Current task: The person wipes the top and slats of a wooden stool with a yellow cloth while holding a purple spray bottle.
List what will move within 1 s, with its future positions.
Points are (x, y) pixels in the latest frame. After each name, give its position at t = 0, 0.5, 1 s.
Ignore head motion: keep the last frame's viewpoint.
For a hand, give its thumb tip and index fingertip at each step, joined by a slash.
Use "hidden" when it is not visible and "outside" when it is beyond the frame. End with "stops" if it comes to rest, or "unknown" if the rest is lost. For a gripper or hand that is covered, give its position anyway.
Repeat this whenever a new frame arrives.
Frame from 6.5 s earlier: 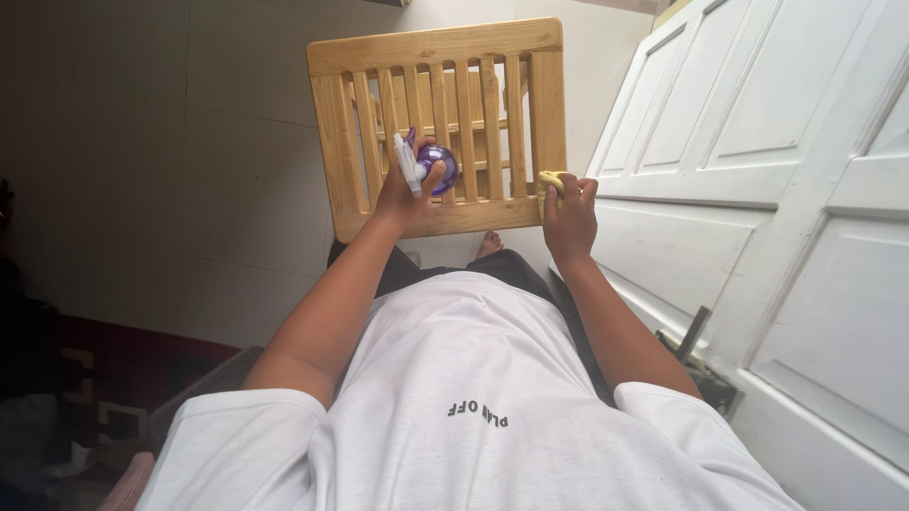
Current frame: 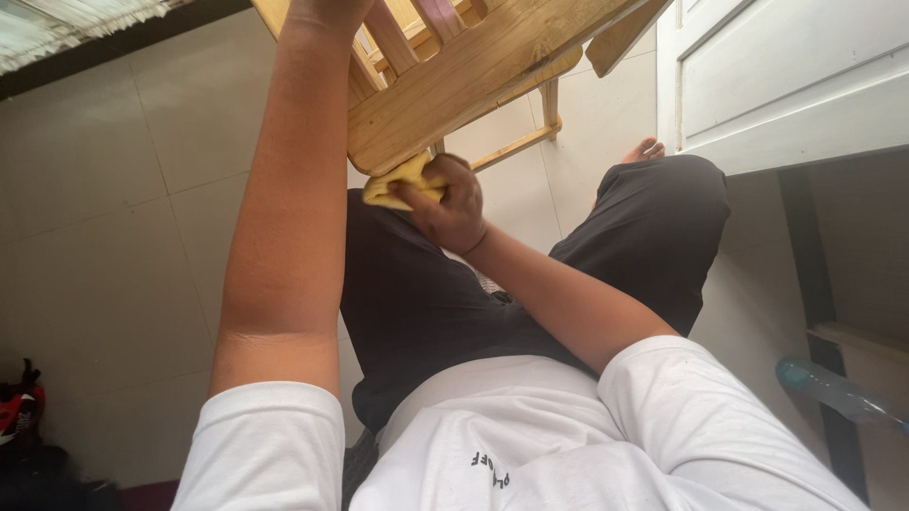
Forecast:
yellow cloth: (399, 185) (423, 173) (417, 178)
right hand: (402, 193)/(399, 183) (427, 195)/(421, 179) (424, 192)/(410, 180)

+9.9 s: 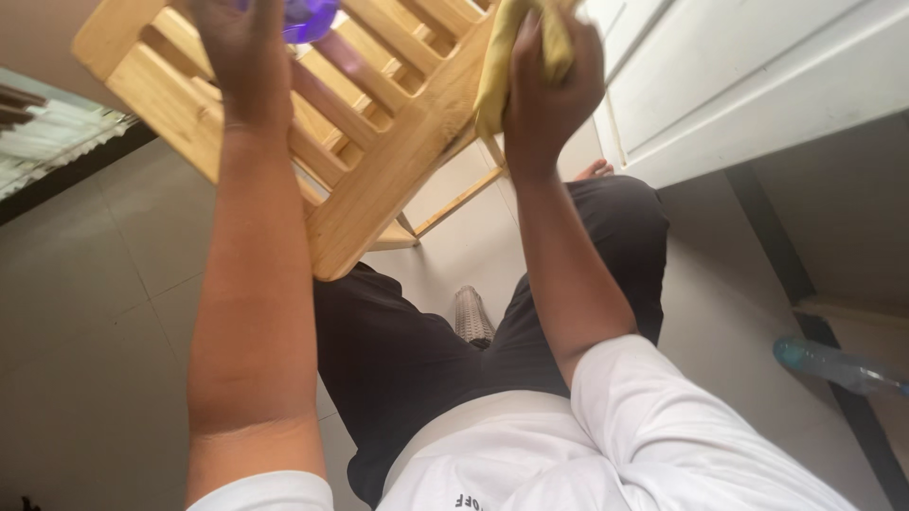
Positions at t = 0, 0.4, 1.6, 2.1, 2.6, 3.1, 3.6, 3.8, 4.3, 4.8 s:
purple spray bottle: hidden outside outside outside outside outside (393, 6) (388, 13) (370, 10) (374, 17)
yellow cloth: (511, 57) hidden (554, 103) (600, 36) (537, 121) (575, 35) (439, 183) (379, 264) (532, 42) (457, 218)

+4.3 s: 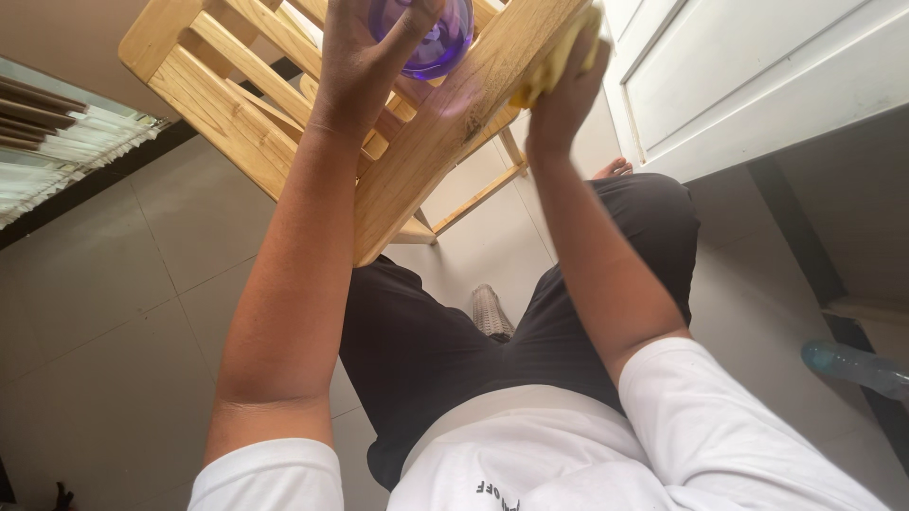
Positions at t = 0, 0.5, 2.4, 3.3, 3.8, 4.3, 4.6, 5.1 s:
purple spray bottle: (422, 31) (424, 37) (443, 20) (430, 28) (423, 32) (421, 28) stops
yellow cloth: (560, 60) (486, 225) (520, 129) (536, 181) (559, 47) (593, 35) (501, 64) (529, 107)
right hand: (582, 42)/(566, 40) (498, 193)/(492, 190) (487, 110)/(514, 96) (505, 178)/(525, 161) (534, 49)/(561, 50) outside (481, 73)/(506, 50) (506, 77)/(527, 79)

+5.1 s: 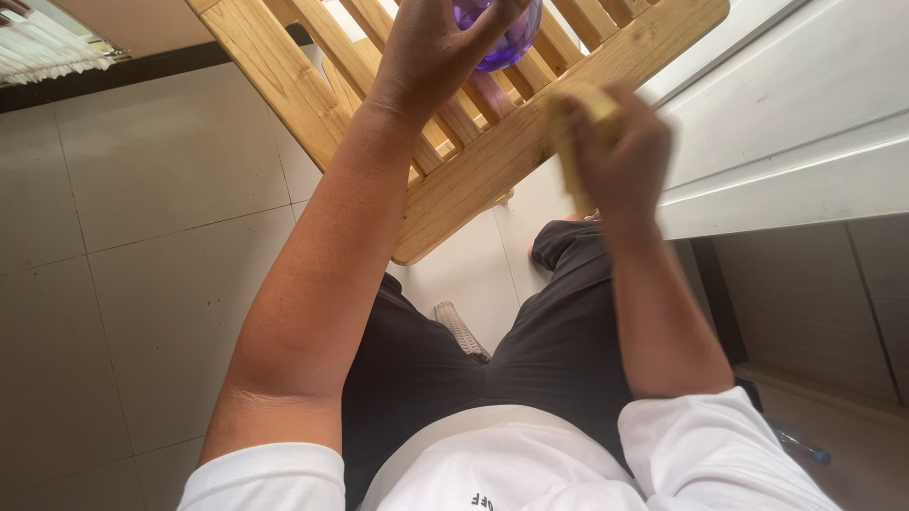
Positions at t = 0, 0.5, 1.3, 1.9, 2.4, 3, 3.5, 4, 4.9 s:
purple spray bottle: (498, 28) (499, 25) (505, 22) (505, 14) (501, 20) (504, 22) (505, 23) (503, 15) outside
yellow cloth: (579, 131) (518, 152) (591, 124) (715, 26) (464, 231) (686, 36) (548, 215) (687, 22) (612, 107)
left hand: (517, 17)/outside (528, 15)/outside (536, 9)/outside (535, 11)/outside (535, 9)/outside (530, 16)/outside (540, 10)/outside (531, 7)/outside outside
right hand: (567, 97)/(581, 105) (515, 152)/(528, 130) (568, 104)/(584, 118) outside (459, 222)/(480, 186) outside (528, 176)/(550, 170) outside (598, 113)/(615, 67)

